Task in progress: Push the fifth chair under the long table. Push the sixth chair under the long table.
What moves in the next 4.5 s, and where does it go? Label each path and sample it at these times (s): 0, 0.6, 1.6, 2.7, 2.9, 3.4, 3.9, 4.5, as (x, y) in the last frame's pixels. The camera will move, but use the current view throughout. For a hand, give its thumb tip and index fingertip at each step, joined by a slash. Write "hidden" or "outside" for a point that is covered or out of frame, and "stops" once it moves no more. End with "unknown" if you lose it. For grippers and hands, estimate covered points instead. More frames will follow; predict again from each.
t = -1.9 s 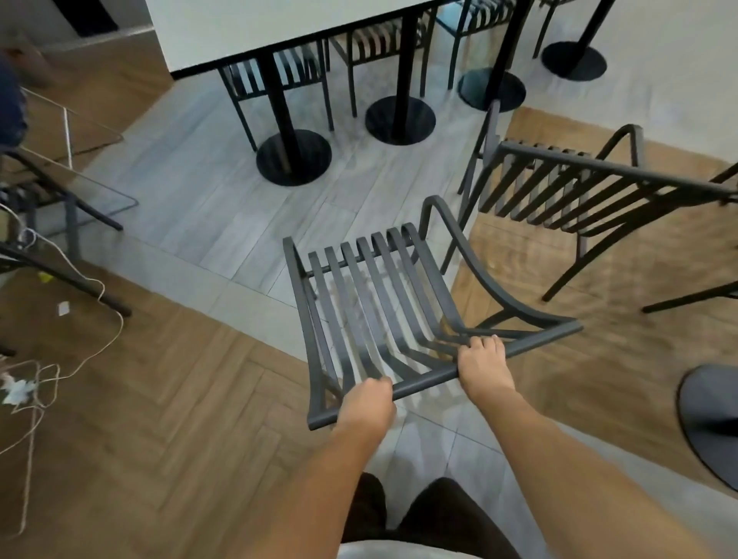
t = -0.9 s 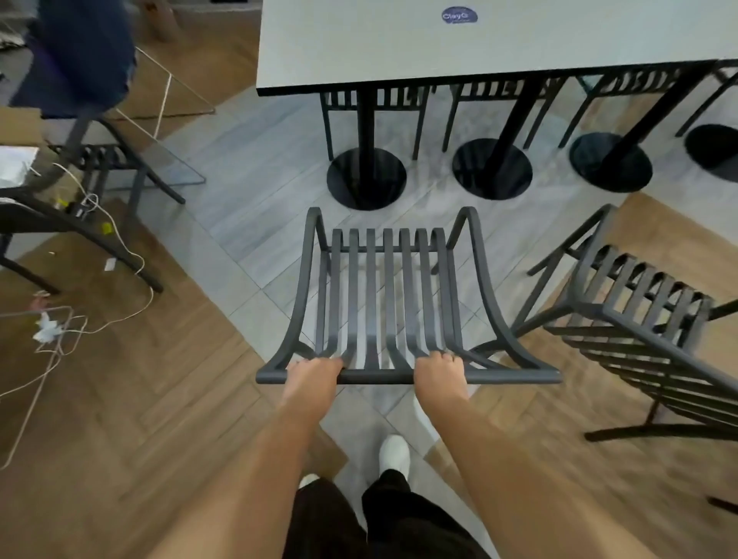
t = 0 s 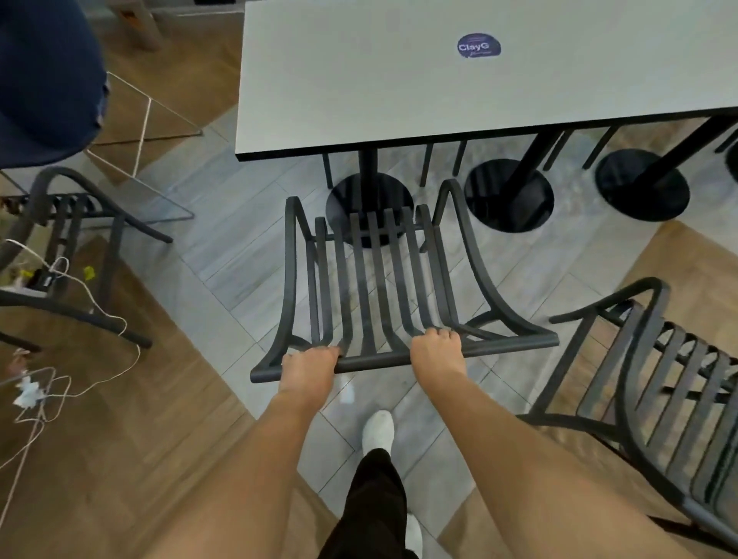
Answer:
dark gray slatted armchair: (381, 290) (377, 263) stops
dark gray slatted armchair: (669, 398) (669, 398) (669, 398) (641, 414) (628, 417) (617, 409) (620, 415) (606, 411)
left hand: (317, 364)/(336, 351) (347, 318)/(341, 305) (606, 390)/(579, 382) outside outside outside/(734, 536) outside outside
right hand: (427, 356)/(425, 344) (404, 315)/(414, 301) (688, 399)/(677, 414) outside outside outside outside outside

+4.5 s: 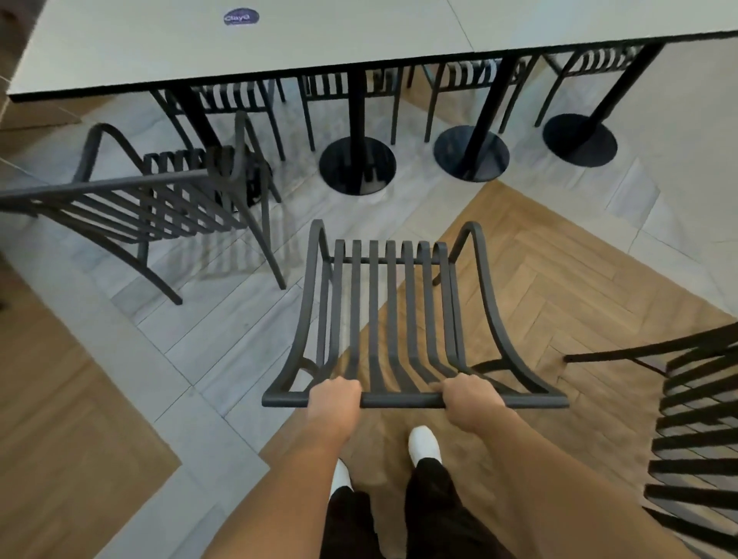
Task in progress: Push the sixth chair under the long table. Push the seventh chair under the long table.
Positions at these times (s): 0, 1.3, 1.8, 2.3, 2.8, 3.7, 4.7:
dark gray slatted armchair: (394, 323) (391, 284) (372, 220) (362, 164) (360, 115) (365, 69) outside
left hand: (343, 393)/(349, 391) (348, 355)/(355, 352) (331, 268)/(338, 269) (331, 203)/(333, 203) (331, 158)/(334, 160) (352, 139)/(351, 136) (591, 201)/(580, 207)
right hand: (447, 400)/(438, 393) (447, 331)/(440, 331) (420, 255)/(413, 257) (407, 194)/(398, 197) (402, 155)/(393, 155) (399, 130)/(403, 132) (652, 237)/(651, 250)

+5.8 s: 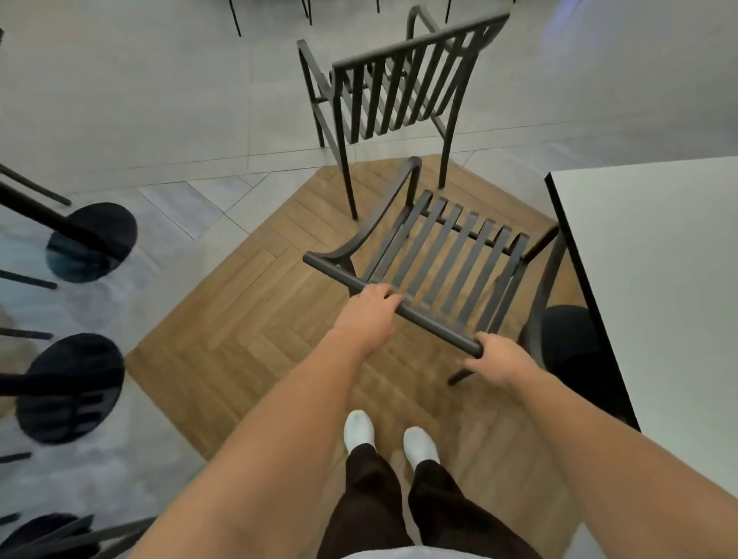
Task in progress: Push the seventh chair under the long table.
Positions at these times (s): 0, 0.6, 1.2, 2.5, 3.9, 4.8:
dark gray slatted armchair: (444, 265) (446, 268) (414, 282) (279, 359) (142, 393) (98, 383)
left hand: (393, 319)/(400, 290) (381, 298)/(388, 300) (363, 332)/(369, 330) (274, 464)/(283, 452) (106, 453)/(114, 439) (50, 394)/(52, 386)
right hand: (458, 360)/(469, 343) (477, 355)/(470, 337) (469, 366)/(457, 355) (368, 381)/(356, 379) (162, 332)/(157, 337) (82, 286)/(84, 297)

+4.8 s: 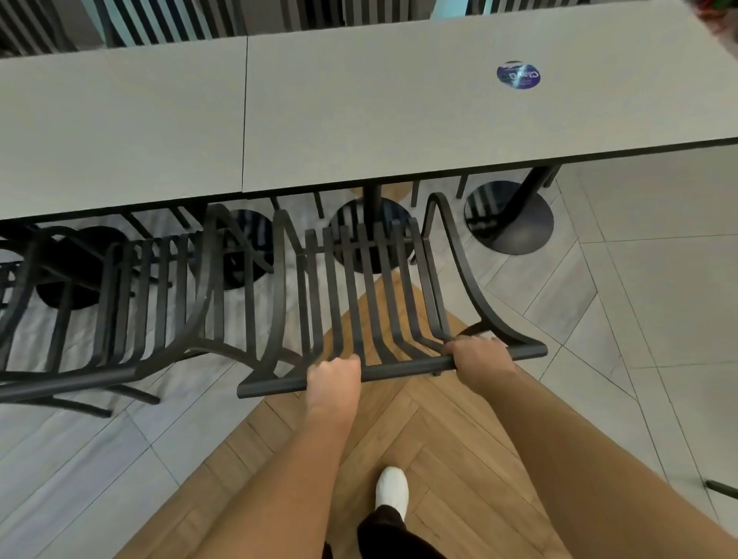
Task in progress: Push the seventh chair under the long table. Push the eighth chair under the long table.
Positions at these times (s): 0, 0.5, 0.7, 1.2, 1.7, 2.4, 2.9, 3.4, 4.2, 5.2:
dark gray slatted armchair: (723, 489) (723, 489) (723, 489) (723, 489) (723, 489) (723, 489) outside outside outside outside
left hand: (342, 371)/(350, 362) (348, 364)/(353, 354) (382, 369)/(361, 356) (465, 375)/(464, 357) outside outside outside outside outside outside
right hand: (461, 358)/(447, 354) (453, 351)/(449, 334) (431, 359)/(440, 328) (515, 394)/(511, 392) outside outside outside outside outside outside

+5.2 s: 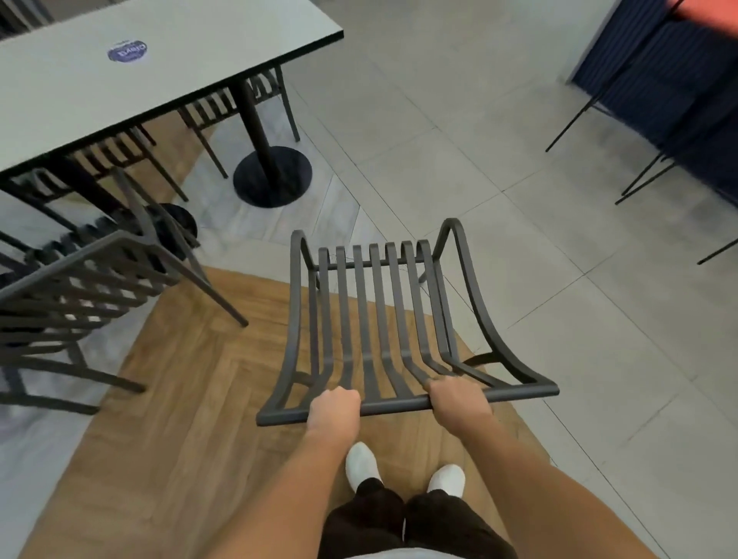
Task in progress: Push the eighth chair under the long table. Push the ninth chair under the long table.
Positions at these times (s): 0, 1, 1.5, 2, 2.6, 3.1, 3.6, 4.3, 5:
dark gray slatted armchair: (381, 325) (334, 261) (320, 236) (303, 209) (290, 200) (287, 199) stops
left hand: (342, 408)/(346, 405) (312, 290)/(319, 293) (304, 243)/(308, 245) (282, 192)/(286, 196) (272, 170)/(275, 173) (301, 146)/(280, 163) (337, 78)/(338, 90) outside/(369, 8) outside
right hand: (438, 396)/(431, 391) (391, 256)/(383, 259) (373, 208)/(364, 210) (346, 159)/(338, 164) (331, 144)/(324, 148) (307, 131)/(314, 136) (373, 69)/(379, 76) outside/(406, 2) outside

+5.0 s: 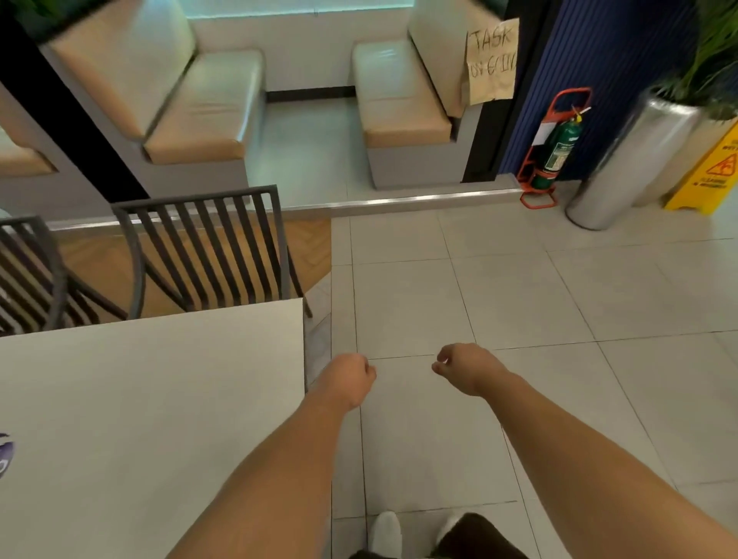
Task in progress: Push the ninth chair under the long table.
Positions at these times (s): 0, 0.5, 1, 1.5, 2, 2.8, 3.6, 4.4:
left hand: (369, 366)/(363, 384) (383, 267)/(380, 279) (349, 204)/(351, 213) (274, 168)/(278, 179) (239, 168)/(243, 179) (198, 175)/(207, 183) (163, 196)/(172, 200) (239, 197)/(239, 212)
right hand: (435, 363)/(441, 360) (441, 250)/(444, 252) (397, 187)/(400, 191) (305, 144)/(309, 148) (259, 134)/(261, 139) (190, 145)/(193, 151) (126, 181)/(123, 192) (167, 201)/(164, 211)

